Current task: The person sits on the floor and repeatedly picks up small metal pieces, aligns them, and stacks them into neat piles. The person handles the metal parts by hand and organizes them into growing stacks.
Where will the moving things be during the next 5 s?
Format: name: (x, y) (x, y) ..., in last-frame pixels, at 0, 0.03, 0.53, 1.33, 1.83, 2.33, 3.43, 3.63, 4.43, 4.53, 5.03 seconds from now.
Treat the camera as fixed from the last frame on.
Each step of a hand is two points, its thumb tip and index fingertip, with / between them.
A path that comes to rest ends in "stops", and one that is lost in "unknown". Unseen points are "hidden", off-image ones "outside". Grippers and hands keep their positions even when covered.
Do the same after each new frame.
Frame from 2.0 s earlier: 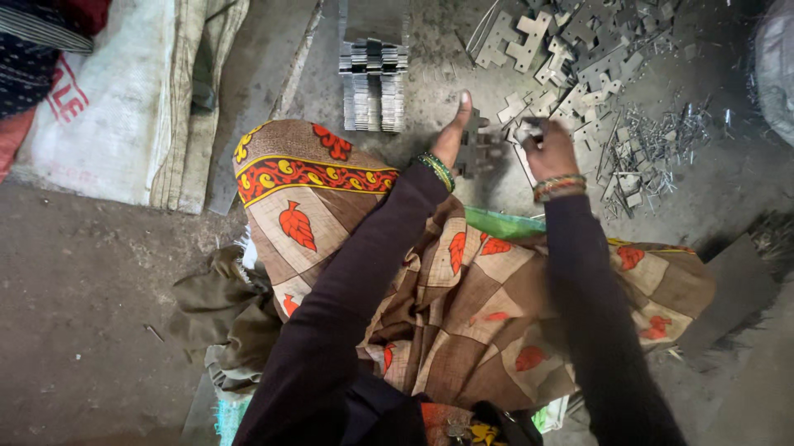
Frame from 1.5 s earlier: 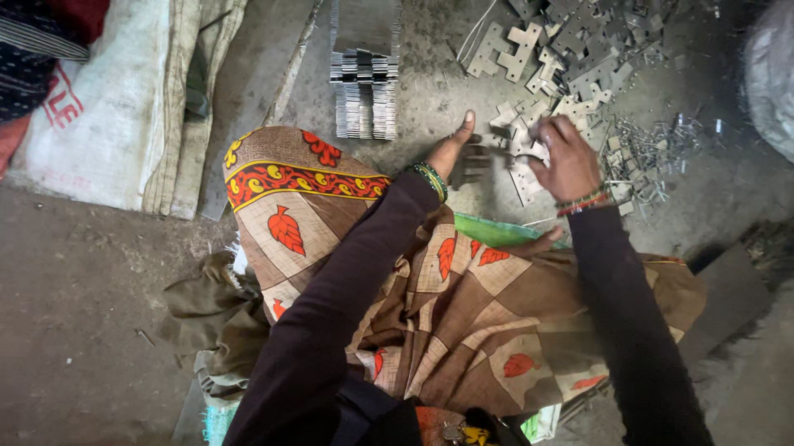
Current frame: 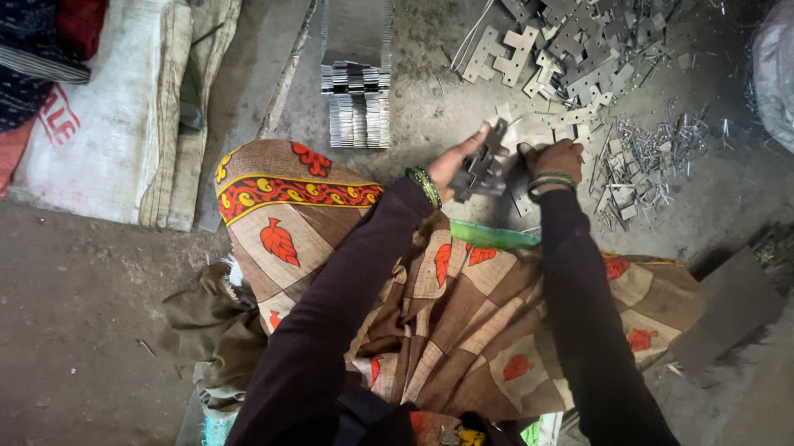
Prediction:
bunch of notched metal plates: (481, 161) (478, 157) (475, 156) (471, 144) (474, 150) (467, 158) (472, 150) (459, 140) (441, 109) (441, 111) (453, 126)
notched metal hinge plate: hidden hidden hidden hidden hidden hidden (464, 208) (486, 195) hidden hidden hidden
left hand: (479, 123)/(504, 149) (478, 122)/(503, 146) (469, 117)/(497, 144) (469, 111)/(495, 131) (474, 119)/(497, 142) (479, 123)/(492, 144) (473, 115)/(498, 141) (459, 107)/(480, 123) (421, 81)/(453, 88) (426, 84)/(453, 90) (438, 89)/(458, 101)
right hand: (533, 147)/(561, 142) (532, 148)/(558, 144) (492, 149)/(529, 110) (594, 128)/(593, 106) (571, 131)/(564, 118) (570, 165)/(570, 143) (501, 198)/(495, 182) (502, 203)/(501, 179) (506, 72)/(509, 48) (502, 83)/(497, 58) (516, 76)/(512, 53)

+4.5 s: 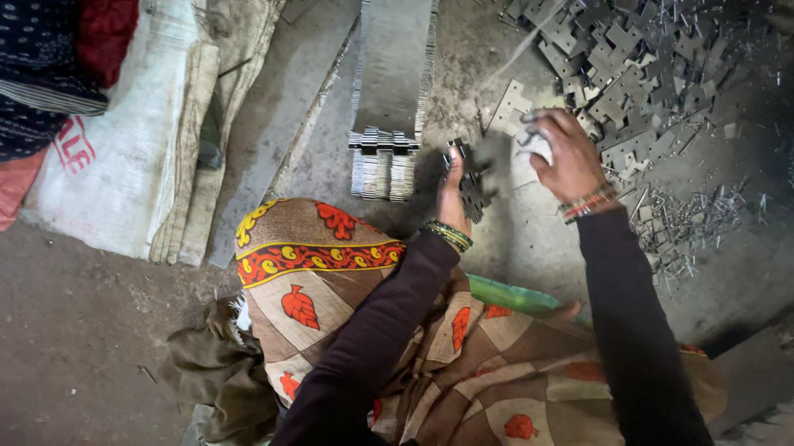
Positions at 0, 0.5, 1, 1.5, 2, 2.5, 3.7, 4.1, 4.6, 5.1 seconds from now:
bunch of notched metal plates: (466, 180) (477, 196) (469, 190) (474, 192) (475, 197) (484, 198) (491, 195) (492, 197) stops
notched metal hinge plate: hidden hidden (494, 238) (522, 212) hidden hidden hidden hidden hidden hidden
left hand: (453, 155)/(480, 157) (465, 159)/(484, 169) (465, 166)/(477, 172) (453, 168)/(486, 171) (466, 168)/(494, 175) (482, 174)/(503, 176) (505, 197)/(508, 182) (480, 181)/(509, 179) (494, 190)/(501, 188) (498, 190)/(505, 185)
right hand: (532, 155)/(529, 131) (544, 137)/(541, 112) (625, 167)/(623, 155) (511, 226)/(535, 202) (542, 204)/(550, 189) (562, 189)/(565, 173) (555, 221)/(557, 187) (598, 227)/(617, 217) (557, 224)/(592, 216) (558, 229)/(588, 219)

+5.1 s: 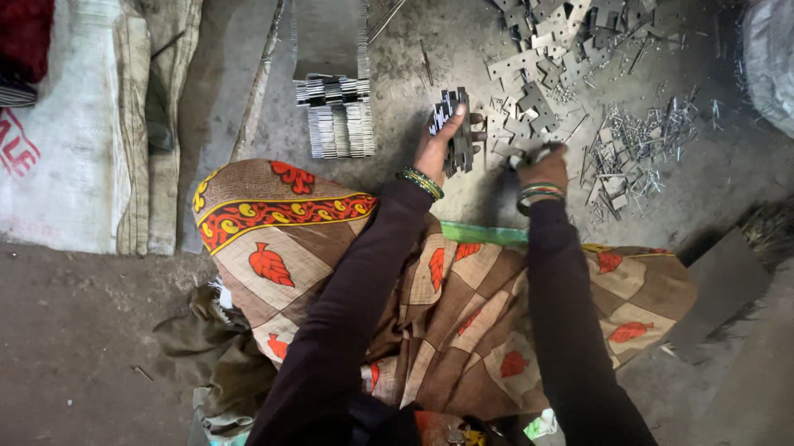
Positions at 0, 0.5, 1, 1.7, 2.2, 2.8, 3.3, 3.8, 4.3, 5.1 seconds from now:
bunch of notched metal plates: (454, 129) (458, 131) (450, 134) (466, 141) (448, 131) (447, 131) (461, 140) (454, 114) (445, 107) (459, 111)
left hand: (458, 113)/(466, 111) (445, 111)/(471, 113) (445, 110)/(462, 109) (455, 119)/(477, 131) (451, 115)/(451, 104) (440, 106)/(463, 113) (447, 112)/(475, 113) (439, 101)/(450, 95) (434, 97)/(446, 92) (451, 101)/(457, 98)
right hand: (528, 163)/(556, 150) (537, 117)/(553, 93) (525, 132)/(527, 118) (526, 129)/(543, 98) (544, 133)/(545, 129) (559, 114)/(560, 105) (492, 141)/(506, 114) (517, 81)/(514, 56) (515, 69)/(521, 50) (539, 36)/(537, 5)

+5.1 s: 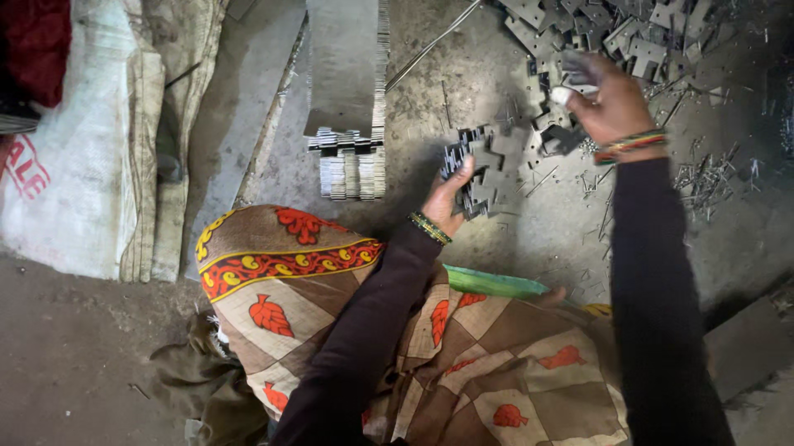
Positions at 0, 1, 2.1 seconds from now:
bunch of notched metal plates: (478, 171) (480, 174) (454, 168)
left hand: (469, 163)/(477, 156) (475, 176)/(482, 160) (420, 154)/(452, 143)
right hand: (570, 100)/(571, 68) (579, 168)/(582, 151) (522, 152)/(529, 140)

